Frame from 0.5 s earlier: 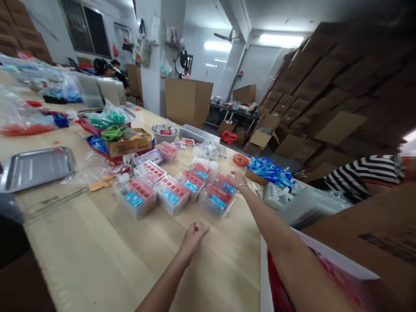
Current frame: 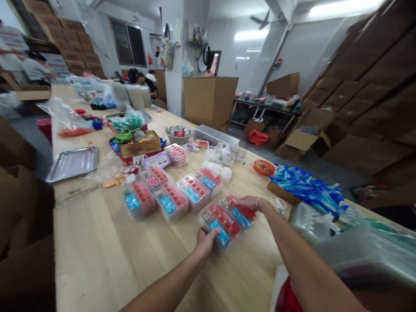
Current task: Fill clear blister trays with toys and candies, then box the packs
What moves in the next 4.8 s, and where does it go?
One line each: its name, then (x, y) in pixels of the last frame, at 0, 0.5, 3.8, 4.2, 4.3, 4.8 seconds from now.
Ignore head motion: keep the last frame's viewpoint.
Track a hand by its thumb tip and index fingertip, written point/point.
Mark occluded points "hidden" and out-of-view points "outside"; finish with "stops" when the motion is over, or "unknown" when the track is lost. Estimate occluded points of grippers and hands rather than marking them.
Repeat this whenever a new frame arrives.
stack of filled blister packs: (218, 226) outside outside outside hidden hidden
stack of filled blister packs: (239, 211) outside hidden outside outside outside
left hand: (217, 228)/(210, 224) outside outside outside outside unknown
right hand: (230, 202)/(236, 208) outside unknown

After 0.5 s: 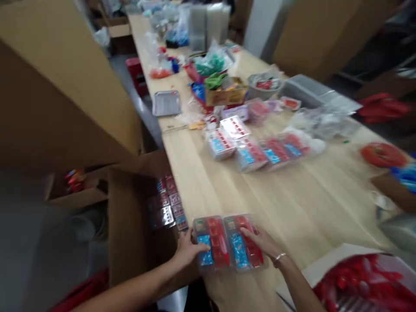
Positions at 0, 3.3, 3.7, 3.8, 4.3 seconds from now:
stack of filled blister packs: (211, 243) (161, 245) (158, 241) hidden hidden
stack of filled blister packs: (244, 242) hidden (172, 241) stops
left hand: (207, 249)/(200, 231) (172, 249)/(173, 246) (162, 239)/(164, 235) (158, 234)/(158, 229) unknown

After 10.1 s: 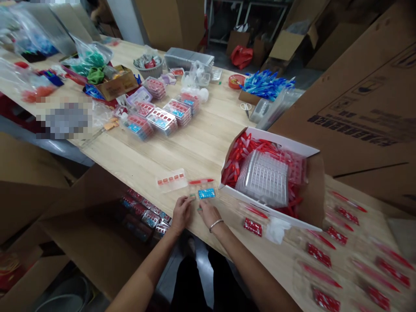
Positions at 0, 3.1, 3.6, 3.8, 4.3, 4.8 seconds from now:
small greenish toy packet: hidden outside (357, 294) (307, 265) (207, 207) (194, 200)
right hand: (199, 210)/(197, 209) outside unknown

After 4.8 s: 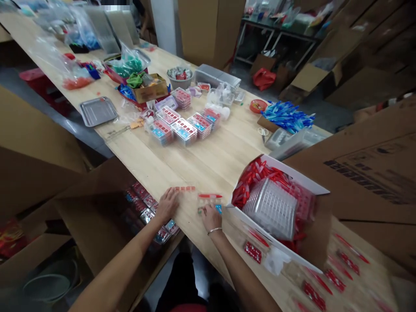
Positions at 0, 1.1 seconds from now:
clear blister tray with blue candy: (210, 205) (202, 202)
clear blister insert with red pieces: (185, 189) (202, 195)
left hand: (177, 202)/(179, 192) (195, 213)/(198, 204)
right hand: (204, 210)/(202, 212) (210, 205)/(210, 194)

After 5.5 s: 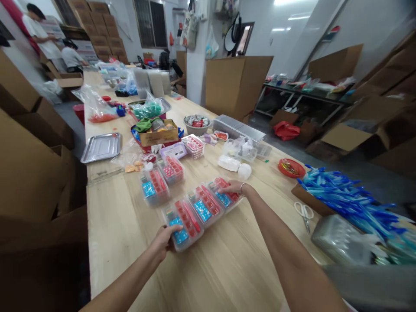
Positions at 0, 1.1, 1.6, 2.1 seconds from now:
stack of filled blister packs: (183, 224) hidden outside outside
stack of filled blister packs: (205, 205) outside outside outside
stack of filled blister packs: (224, 193) (202, 307) (220, 301) hidden
right hand: (218, 193)/(225, 192) (194, 301)/(203, 300) (215, 293)/(221, 296) unknown

